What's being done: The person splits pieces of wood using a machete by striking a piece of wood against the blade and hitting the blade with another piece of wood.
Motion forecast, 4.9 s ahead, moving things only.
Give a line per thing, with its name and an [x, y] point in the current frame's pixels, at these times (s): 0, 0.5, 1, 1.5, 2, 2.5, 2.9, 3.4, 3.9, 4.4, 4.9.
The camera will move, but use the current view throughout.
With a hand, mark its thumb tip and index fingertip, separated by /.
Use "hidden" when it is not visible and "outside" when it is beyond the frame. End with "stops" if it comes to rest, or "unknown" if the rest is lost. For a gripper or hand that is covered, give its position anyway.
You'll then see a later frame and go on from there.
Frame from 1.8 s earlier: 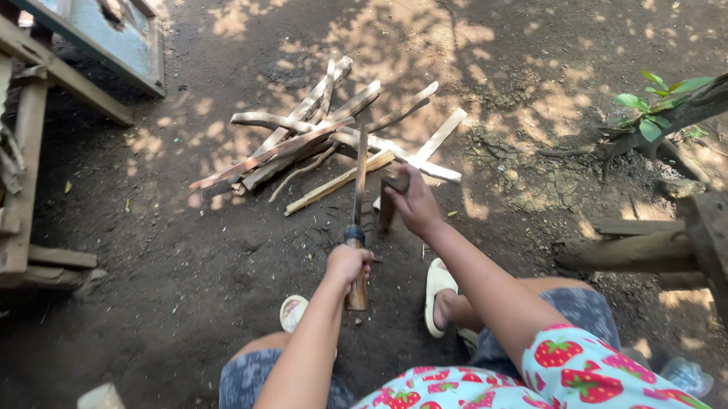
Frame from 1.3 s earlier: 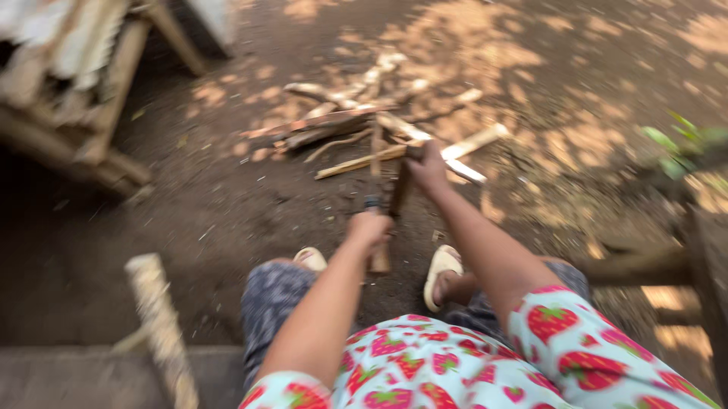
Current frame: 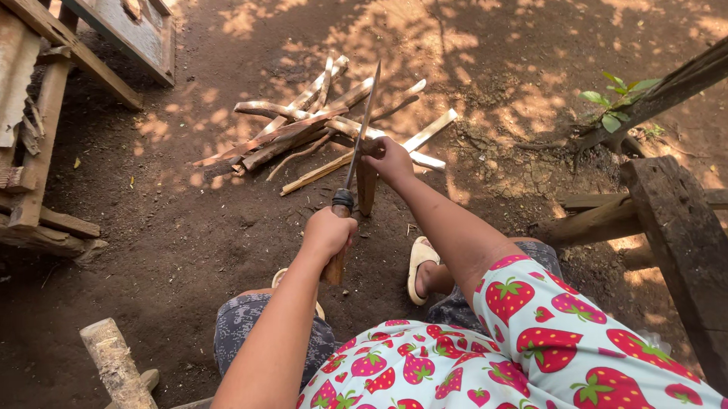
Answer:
machete with wooden handle: [347, 185] [342, 193] [340, 190] [338, 192] [337, 193] [330, 177] [326, 209] [339, 194] [336, 207] [332, 181] [332, 184]
brown wooden slat: [367, 178] [365, 179] [366, 176] [362, 178] [363, 176] [360, 155] [349, 176] [361, 182] [364, 188] [346, 167] [346, 175]
left hand: [353, 228]/[346, 226] [349, 235]/[342, 233] [345, 238]/[339, 235] [342, 237]/[335, 235] [343, 237]/[337, 234] [334, 227]/[327, 225] [330, 253]/[323, 246] [339, 233]/[330, 230] [339, 248]/[335, 245] [340, 230]/[335, 230] [341, 223]/[333, 224]
right hand: [365, 160]/[375, 147] [359, 160]/[372, 147] [360, 156]/[372, 145] [366, 147]/[366, 136] [366, 148]/[368, 130] [361, 124]/[362, 116] [355, 162]/[359, 158] [364, 153]/[368, 147] [354, 171]/[364, 160] [343, 158]/[347, 148] [339, 164]/[344, 157]

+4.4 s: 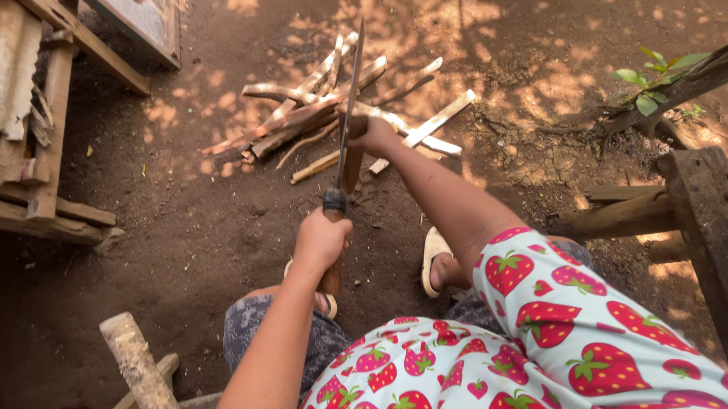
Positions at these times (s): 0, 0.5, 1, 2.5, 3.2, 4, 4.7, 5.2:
machete with wooden handle: [339, 176] [339, 178] [332, 171] [346, 150] [398, 137] [368, 148] [356, 177] [339, 176]
brown wooden slat: [354, 157] [354, 164] [350, 160] [331, 155] [374, 153] [351, 150] [330, 185] [320, 183]
thick round wooden stick: [139, 364] [139, 364] [139, 364] [139, 364] [139, 364] [139, 364] [139, 364] [161, 389]
left hand: [348, 228]/[343, 227] [349, 220]/[340, 220] [349, 208]/[341, 215] [374, 192]/[371, 190] [388, 188]/[383, 182] [369, 195]/[358, 197] [206, 305]/[183, 307] [193, 391]/[158, 401]
right hand: [350, 147]/[355, 137] [347, 153]/[351, 146] [344, 152]/[347, 145] [353, 183]/[354, 194] [367, 182]/[363, 196] [375, 176]/[378, 188] [360, 201]/[366, 211] [346, 203]/[356, 213]

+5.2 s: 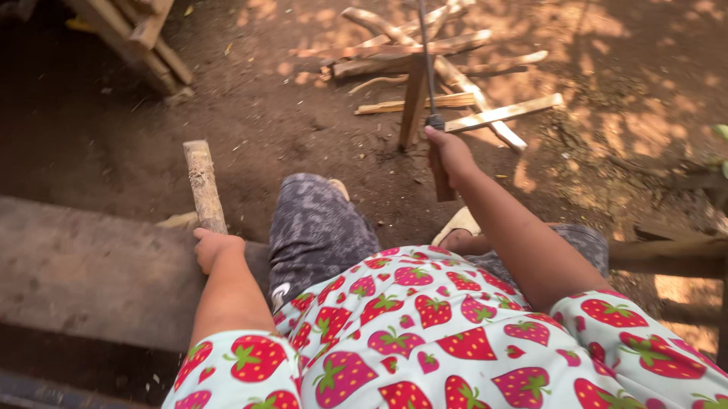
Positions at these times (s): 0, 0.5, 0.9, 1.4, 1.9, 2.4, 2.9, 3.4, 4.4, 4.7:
machete with wooden handle: [432, 102] [448, 103] [455, 107] [451, 109] [447, 111] [444, 109] [441, 106] [440, 107] [435, 120] [427, 118]
brown wooden slat: [413, 102] [425, 104] [432, 103] [424, 109] [420, 108] [422, 101] [417, 98] [420, 97] [415, 108] [409, 106]
thick round wooden stick: [212, 222] [390, 17] outside outside outside outside outside outside outside outside
left hand: [232, 238]/[201, 233] [336, 95]/[320, 68] [403, 30]/[406, 6] [382, 23]/outside [366, 75]/[360, 52] [373, 67]/[376, 36] outside outside [350, 91]/[348, 74] [364, 59]/[354, 28]
right hand: [429, 128]/[430, 142] [438, 145]/[441, 150] [444, 145]/[446, 152] [447, 152]/[449, 155] [444, 159]/[446, 163] [439, 156]/[442, 160] [437, 150]/[439, 154] [439, 150]/[442, 155] [437, 157]/[440, 161] [425, 152]/[428, 156]

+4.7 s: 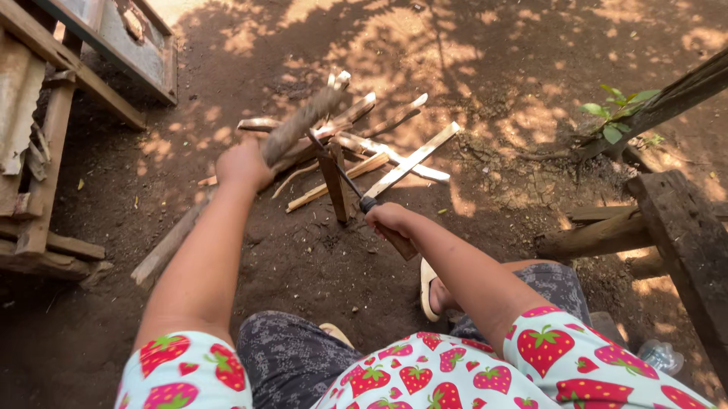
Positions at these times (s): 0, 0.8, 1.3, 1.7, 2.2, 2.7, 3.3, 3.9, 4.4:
machete with wooden handle: [356, 191] [359, 179] [362, 177] [362, 180] [367, 186] [373, 189] [382, 161] [381, 164] [393, 177]
brown wooden slat: [334, 187] [339, 187] [337, 164] [337, 156] [337, 148] [346, 164] [351, 149] [353, 166] [360, 175]
thick round wooden stick: [245, 176] [325, 146] [322, 185] [336, 203] [355, 143] [341, 211] [319, 170] [278, 159] [318, 217]
left hand: [271, 171]/[248, 147] [314, 191]/[304, 162] [324, 209]/[315, 187] [336, 226]/[334, 209] [343, 190]/[333, 170] [342, 235]/[338, 232] [313, 239]/[298, 212] [290, 191]/[265, 159] [325, 246]/[313, 240]
right hand: [369, 223]/[373, 226] [373, 216]/[377, 216] [377, 217]/[384, 218] [380, 221]/[384, 219] [382, 220]/[387, 219] [391, 227]/[396, 230] [406, 198]/[412, 197] [412, 203]/[421, 200] [427, 197]/[433, 189]

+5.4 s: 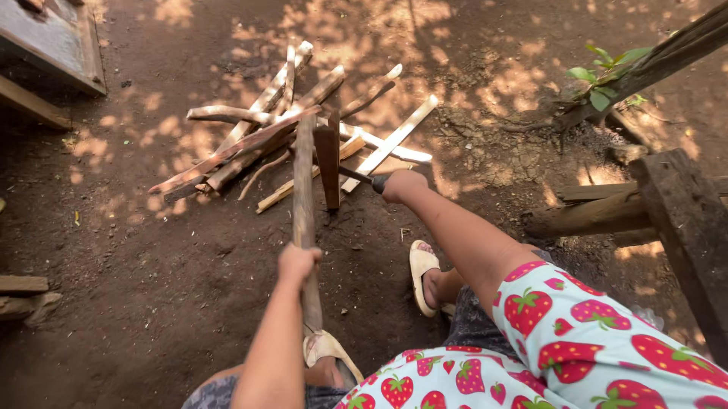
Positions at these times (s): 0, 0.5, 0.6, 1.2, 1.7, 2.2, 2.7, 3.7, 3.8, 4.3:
machete with wooden handle: [358, 176] [360, 169] [361, 166] [361, 186] [358, 186] [364, 187] [363, 193] [371, 213] [369, 210] [339, 198]
brown wooden slat: [328, 162] [331, 149] [327, 126] [315, 137] [333, 159] [338, 160] [345, 167] [421, 231] stops
thick round wooden stick: [304, 222] [291, 158] [329, 190] [347, 126] [353, 208] [247, 155] [298, 198] [306, 260] [306, 252] [312, 229]
left hand: [318, 254]/[307, 251] [310, 217]/[297, 204] [330, 251]/[314, 237] [345, 182]/[334, 172] [343, 251]/[331, 239] [278, 189]/[264, 178] [307, 231]/[293, 222] [319, 275]/[315, 280] [322, 261]/[321, 266] [336, 250]/[334, 258]
right hand: [391, 199]/[396, 193] [389, 199]/[394, 197] [391, 197]/[394, 201] [388, 210]/[388, 208] [391, 228]/[394, 217] [397, 226]/[399, 217] [394, 220]/[400, 216] [387, 244]/[396, 241] [382, 244]/[390, 246] [356, 246]/[363, 246]

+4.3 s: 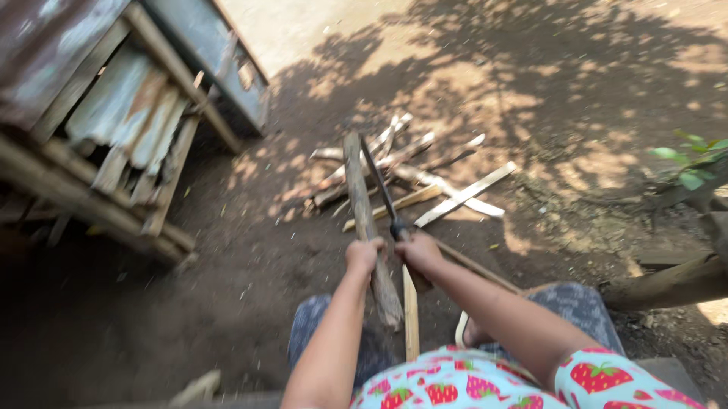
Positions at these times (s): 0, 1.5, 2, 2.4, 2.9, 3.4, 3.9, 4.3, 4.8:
machete with wooden handle: [391, 212] [258, 340] [353, 247] [384, 234] [384, 247] [381, 227] [380, 241] [362, 278] [359, 249]
thick round wooden stick: [367, 233] outside stops
pale flat wooden plank: [465, 194] [465, 194] [465, 194] [465, 194] [465, 194] [458, 207] [460, 211] [432, 194] [389, 229]
left hand: [383, 247]/[381, 254] outside [373, 256]/[368, 260] [399, 252]/[398, 259] [399, 256]/[399, 259] [391, 224]/[388, 231] [382, 256]/[384, 239] [365, 296]/[365, 297] [368, 277]/[366, 280]
right hand: [398, 250]/[404, 253] [285, 387]/[293, 384] [351, 301]/[360, 292] [378, 280]/[387, 260] [405, 254]/[407, 251] [400, 265]/[400, 247] [414, 250]/[406, 243] [423, 193]/[421, 175] [393, 226]/[385, 208]

